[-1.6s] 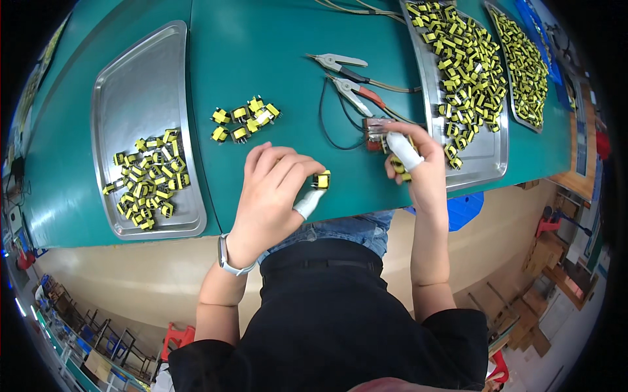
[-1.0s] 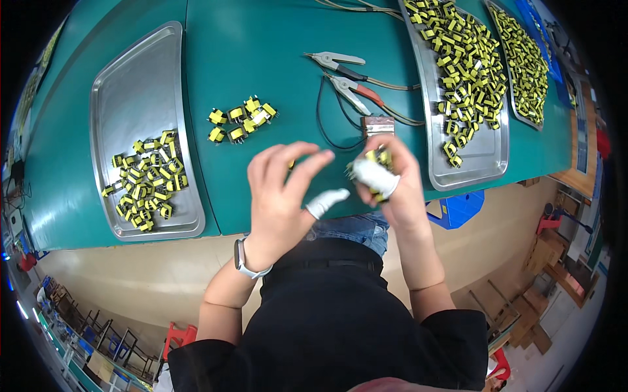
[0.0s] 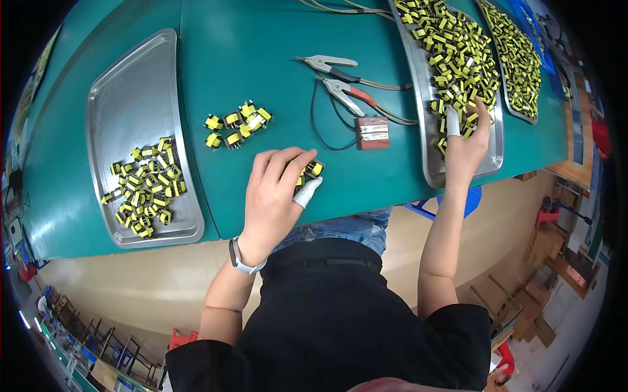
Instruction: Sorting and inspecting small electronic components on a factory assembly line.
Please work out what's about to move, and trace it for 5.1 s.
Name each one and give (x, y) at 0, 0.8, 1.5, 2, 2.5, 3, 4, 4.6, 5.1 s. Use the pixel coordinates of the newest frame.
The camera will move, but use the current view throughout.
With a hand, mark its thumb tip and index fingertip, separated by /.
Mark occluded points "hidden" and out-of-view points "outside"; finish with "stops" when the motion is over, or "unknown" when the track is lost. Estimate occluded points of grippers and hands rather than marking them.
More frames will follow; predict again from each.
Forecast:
yellow and black transformer: (315, 169) (304, 169) (341, 177) (332, 159) (373, 121) hidden hidden hidden hidden
left hand: (311, 182)/(313, 160) (306, 179)/(300, 151) (342, 192)/(326, 176) (286, 171)/(276, 157) (314, 180)/(313, 167) (331, 194)/(327, 182) (310, 201)/(317, 195) (213, 222)/(210, 216) (210, 167)/(206, 164)
right hand: (453, 109)/(475, 101) (384, 134)/(384, 126) (369, 148)/(342, 156) (336, 158)/(332, 146) (381, 121)/(371, 108) (420, 96)/(415, 81) (397, 108)/(400, 107) (280, 189)/(272, 149) (315, 193)/(271, 160)

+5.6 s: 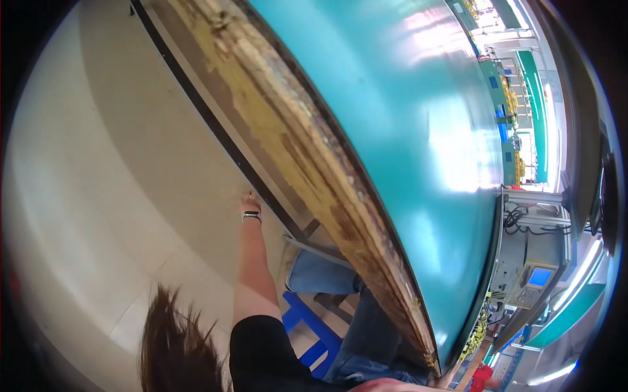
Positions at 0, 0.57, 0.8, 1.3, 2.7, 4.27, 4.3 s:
yellow and black transformer: (250, 194) (321, 313) outside outside hidden hidden hidden
left hand: (255, 204)/(254, 195) (280, 300)/(283, 297) outside outside/(481, 388) (438, 360)/(450, 349) (465, 359)/(475, 351) (463, 360)/(474, 353)
right hand: (432, 374)/(448, 357) (429, 367)/(454, 347) (423, 363)/(449, 343) outside/(465, 387) (447, 362)/(457, 349) (468, 358)/(463, 352) (470, 358)/(463, 353)

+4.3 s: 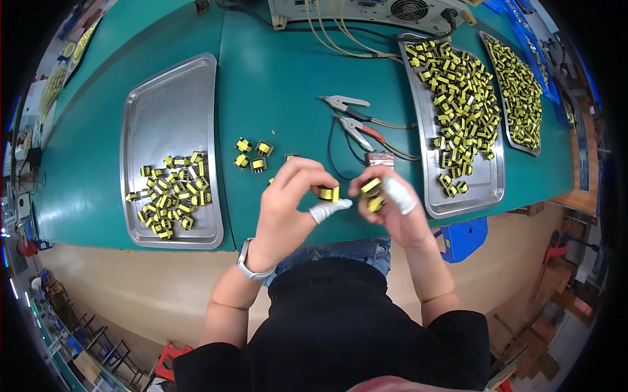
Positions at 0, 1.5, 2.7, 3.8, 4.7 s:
handful of yellow transformers: (373, 194) (392, 178) (455, 141) hidden hidden
yellow and black transformer: hidden hidden (333, 201) (334, 196) (347, 202)
left hand: (337, 201)/(331, 182) (323, 198)/(312, 154) (318, 209)/(325, 186) (319, 202)/(341, 185) (338, 211)/(353, 181)
right hand: (385, 184)/(365, 178) (370, 186)/(379, 177) (434, 142)/(448, 124) (400, 180)/(389, 157) (357, 200)/(349, 185)

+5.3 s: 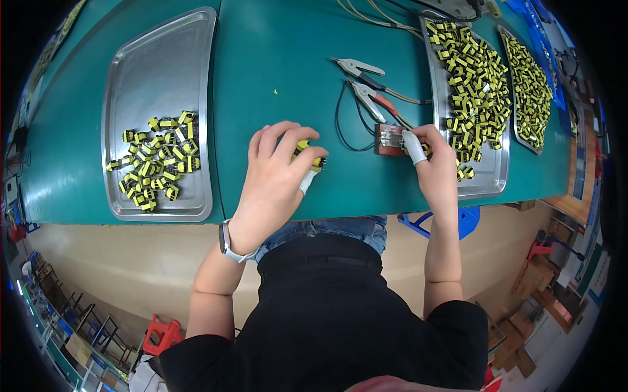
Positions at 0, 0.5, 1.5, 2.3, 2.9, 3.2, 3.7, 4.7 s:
yellow and black transformer: (317, 163) (351, 183) hidden hidden hidden hidden hidden hidden
yellow and black transformer: hidden hidden (325, 162) (353, 174) (396, 148) hidden hidden hidden
yellow and black transformer: hidden hidden hidden hidden (318, 165) (350, 187) hidden hidden
yellow and black transformer: hidden hidden hidden hidden hidden hidden (297, 168) (320, 175)
handful of yellow transformers: (426, 150) (426, 149) (426, 147) (378, 167) (409, 156) (372, 180) (423, 159) (407, 163)
left hand: (300, 171)/(315, 154) (361, 200)/(343, 171) (339, 175)/(328, 145) (352, 200)/(347, 161) (319, 175)/(316, 155) (350, 198)/(343, 176) (314, 185)/(308, 148) (331, 187)/(324, 161)
right hand: (409, 138)/(410, 134) (369, 168)/(349, 165) (406, 137)/(410, 135) (361, 178)/(360, 159) (401, 149)/(393, 138) (384, 170)/(358, 166) (404, 158)/(401, 143) (409, 155)/(393, 134)

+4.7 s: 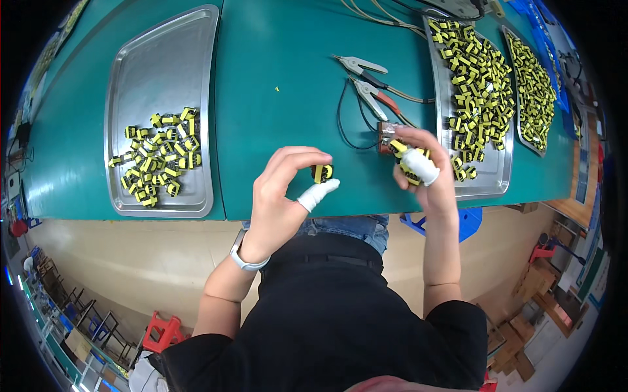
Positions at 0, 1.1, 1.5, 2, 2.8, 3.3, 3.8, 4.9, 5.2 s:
pile of yellow transformers: (159, 156) (159, 156) (159, 156) (165, 149) (155, 137) (166, 135) (164, 137) (188, 117) (197, 106)
handful of yellow transformers: (409, 162) (420, 156) (494, 140) hidden hidden hidden hidden hidden hidden
left hand: (332, 185)/(326, 158) (314, 167)/(321, 154) (233, 177)/(211, 150) (171, 179)/(129, 149) (157, 164)/(137, 121) (169, 164)/(149, 118) (178, 172)/(148, 123) (181, 141)/(166, 101) (178, 132)/(179, 90)
right hand: (412, 154)/(396, 132) (412, 156)/(410, 137) (482, 129)/(495, 122) (434, 97)/(461, 72) (175, 149)/(141, 135) (192, 143)/(152, 133) (203, 127)/(156, 121) (212, 107)/(174, 108) (232, 106)/(184, 109)

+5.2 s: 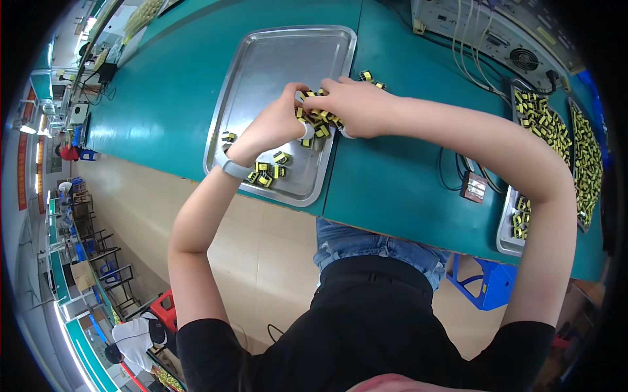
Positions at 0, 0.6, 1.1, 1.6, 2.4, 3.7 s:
pile of yellow transformers: (320, 112) (367, 111) (383, 121) (382, 133) (413, 169) (412, 161)
left hand: (296, 127)/(304, 92) (348, 133)/(356, 92) (378, 178)/(371, 142) (392, 169)/(352, 121) (380, 191)/(390, 155) (436, 230)/(455, 222)
right hand: (351, 123)/(307, 110) (391, 125)/(363, 92) (377, 104)/(375, 71) (362, 118)/(347, 110) (429, 168)/(427, 145) (481, 207)/(482, 186)

